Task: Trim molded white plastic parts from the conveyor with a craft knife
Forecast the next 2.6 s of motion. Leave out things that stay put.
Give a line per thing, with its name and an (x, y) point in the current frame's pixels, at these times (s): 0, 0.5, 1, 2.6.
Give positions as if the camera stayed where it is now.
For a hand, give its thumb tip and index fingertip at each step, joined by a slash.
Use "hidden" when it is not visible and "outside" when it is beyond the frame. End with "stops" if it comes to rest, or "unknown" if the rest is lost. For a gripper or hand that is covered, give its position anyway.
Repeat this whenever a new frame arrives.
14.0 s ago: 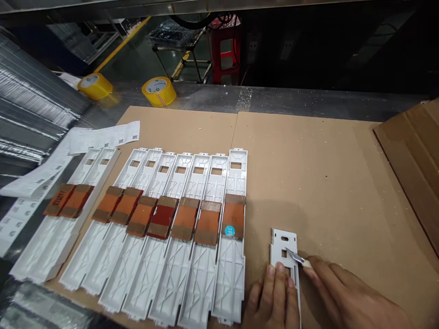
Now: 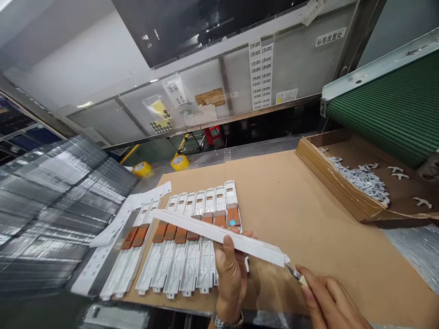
craft knife: hidden hidden (314, 270) (382, 252)
long white plastic part with square hole: (221, 236) (221, 237) (234, 247) (282, 266)
left hand: (225, 234)/(230, 233) (228, 233)/(232, 234) (224, 233)/(235, 226) (252, 282)/(274, 294)

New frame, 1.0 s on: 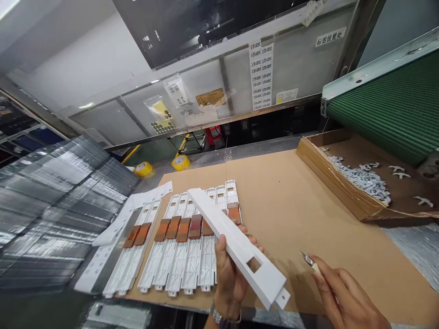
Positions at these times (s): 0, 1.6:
craft knife: (313, 266) (382, 245)
long white plastic part with square hole: (235, 245) (282, 263)
left hand: (225, 231)/(236, 225) (253, 279)/(275, 291)
right hand: (314, 282)/(311, 256) (345, 237)/(348, 210)

